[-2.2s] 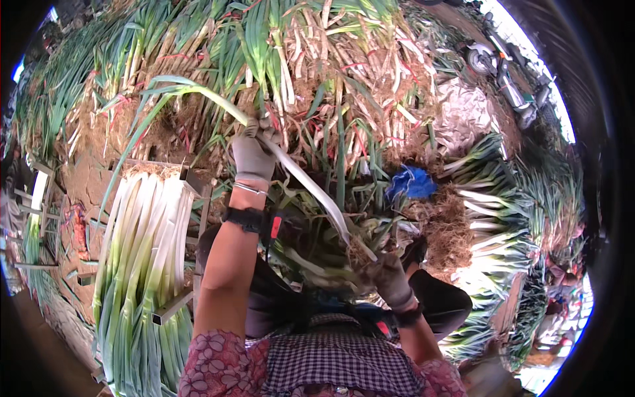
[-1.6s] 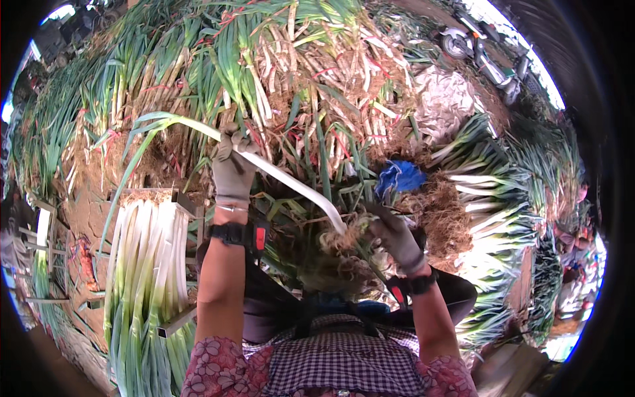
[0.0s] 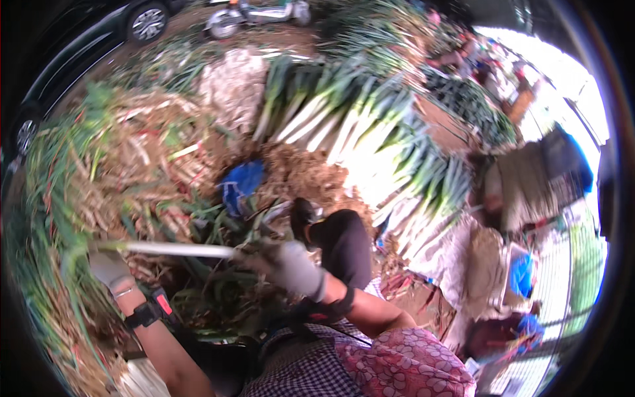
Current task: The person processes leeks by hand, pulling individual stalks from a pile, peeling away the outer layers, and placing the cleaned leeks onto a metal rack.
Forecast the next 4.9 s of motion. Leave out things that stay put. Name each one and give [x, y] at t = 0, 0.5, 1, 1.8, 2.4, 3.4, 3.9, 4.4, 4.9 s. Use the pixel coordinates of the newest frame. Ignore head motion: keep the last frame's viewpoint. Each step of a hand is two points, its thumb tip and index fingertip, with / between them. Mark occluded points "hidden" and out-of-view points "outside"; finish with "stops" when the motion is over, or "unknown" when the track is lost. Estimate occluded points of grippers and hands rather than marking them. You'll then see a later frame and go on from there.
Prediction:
slender leek with curved white stalk: [139, 247] [411, 159] hidden hidden hidden hidden hidden hidden hidden
long leek with forked green leaves: hidden hidden hidden [126, 227] [115, 251] [150, 273] [128, 284] [156, 283] [155, 288]
left hand: [98, 236]/[103, 227] [255, 208]/[256, 196] [200, 267]/[199, 261] [144, 331]/[140, 320] [143, 308]/[140, 299] [136, 283]/[136, 273] [113, 295]/[118, 287] [123, 286]/[127, 274] [130, 291]/[133, 280]
right hand: [256, 258]/[258, 250] [402, 233]/[396, 233] [397, 210]/[395, 209] [163, 282]/[160, 268] [158, 278]/[162, 279] [150, 293]/[147, 279] [219, 305]/[206, 294] [154, 299]/[150, 286] [154, 306]/[151, 295]

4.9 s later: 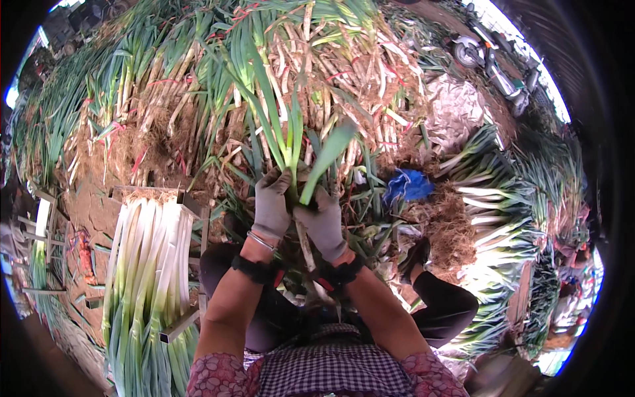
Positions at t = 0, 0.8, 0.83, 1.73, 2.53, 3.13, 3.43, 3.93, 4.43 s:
long leek with forked green leaves: [293, 187] [305, 175] [303, 176] [286, 174] [283, 167] [277, 177] [267, 175] [273, 178] [283, 175]
left hand: [285, 170]/[296, 164] [293, 170]/[315, 174] [293, 171]/[315, 175] [265, 160]/[293, 156] [271, 162]/[293, 142] [284, 168]/[296, 158] [253, 159]/[269, 152] [286, 165]/[302, 157] [304, 169]/[322, 168]
right hand: [295, 206]/[301, 194] [318, 209]/[316, 206] [322, 212]/[319, 211] [299, 207]/[306, 204] [300, 211]/[308, 199] [300, 162]/[310, 136] [326, 201]/[338, 187] [326, 191]/[328, 186] [336, 208]/[334, 203]

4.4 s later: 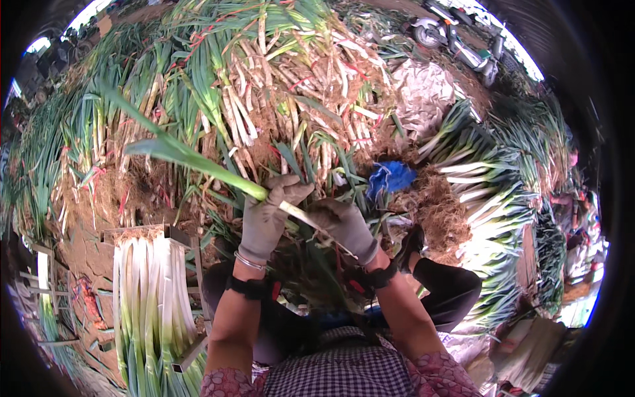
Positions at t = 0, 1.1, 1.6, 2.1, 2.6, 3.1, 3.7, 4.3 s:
long leek with forked green leaves: [260, 193] [271, 191] [233, 187] [242, 191] [248, 187] [251, 182] [245, 189] [244, 198]
left hand: [274, 184]/[293, 180] [288, 188]/[303, 184] [240, 172]/[256, 167] [247, 182]/[258, 171] [260, 183]/[266, 183] [256, 181]/[272, 181] [253, 176]/[269, 167] [223, 184]/[240, 152]
right hand: [316, 215]/[313, 211] [305, 221]/[299, 220] [376, 274]/[374, 272] [302, 227]/[311, 210] [303, 231]/[309, 219] [305, 232]/[311, 220] [315, 218]/[313, 204] [332, 190]/[333, 181]

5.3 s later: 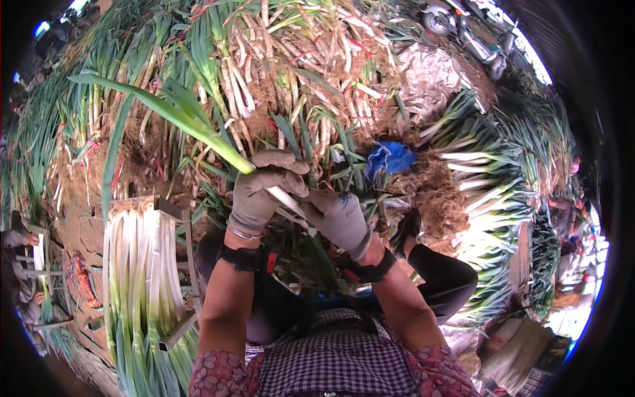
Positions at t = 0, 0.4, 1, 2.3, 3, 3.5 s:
long leek with forked green leaves: [246, 168] [249, 165] [253, 162] [222, 159] [218, 165] [248, 159]
left hand: [275, 178]/[288, 157] [275, 172]/[287, 153] [300, 200]/[295, 205] [230, 160]/[238, 139] [236, 153]/[241, 134] [266, 148]/[278, 131]
right hand: [303, 207]/[303, 200] [330, 188]/[320, 188] [291, 190]/[289, 185] [390, 205]/[389, 203] [297, 177]/[304, 171] [314, 204]/[315, 199]

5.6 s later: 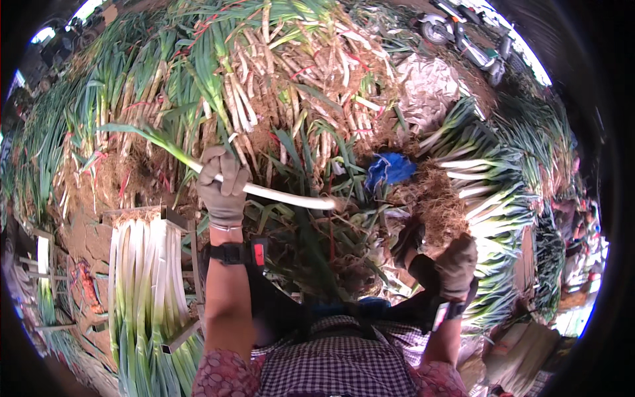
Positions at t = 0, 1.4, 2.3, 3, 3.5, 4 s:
long leek with forked green leaves: [203, 171] [223, 179] [234, 178] [237, 180] [245, 177] [261, 187]
left hand: [215, 161]/[225, 154] [295, 209]/[293, 204] [275, 199]/[282, 183] [272, 196]/[282, 169] [253, 164]/[258, 147] [309, 194]/[316, 164]
right hand: [422, 241]/[422, 239] [297, 197]/[299, 198] [387, 201]/[381, 214] [315, 236]/[321, 218] [371, 191]/[362, 193] [363, 179]/[365, 167]

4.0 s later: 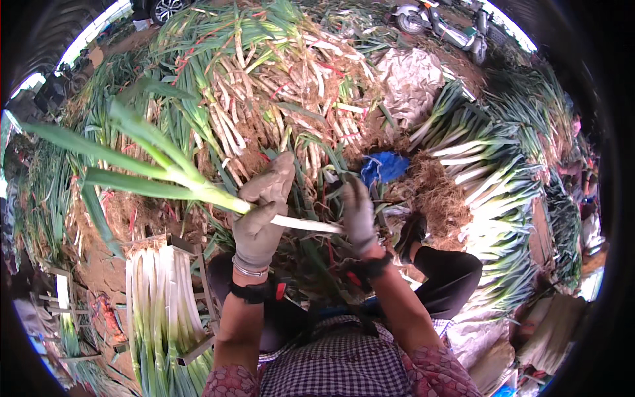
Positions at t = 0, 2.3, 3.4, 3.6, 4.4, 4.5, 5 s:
thick leek with broad green leaves: hidden hidden [258, 200] [266, 202] [245, 202] [241, 200] [256, 193]
left hand: [284, 206]/[284, 179] [256, 218]/[259, 205] [239, 190]/[247, 183] [247, 189]/[253, 180] [238, 187]/[238, 179] [233, 183]/[234, 178] [232, 175]/[239, 163]
right hand: [346, 184]/[348, 172] [277, 190]/[273, 188] [342, 268]/[342, 265] [327, 248]/[325, 233] [246, 204]/[251, 190] [268, 222]/[274, 207] [266, 208]/[269, 181]

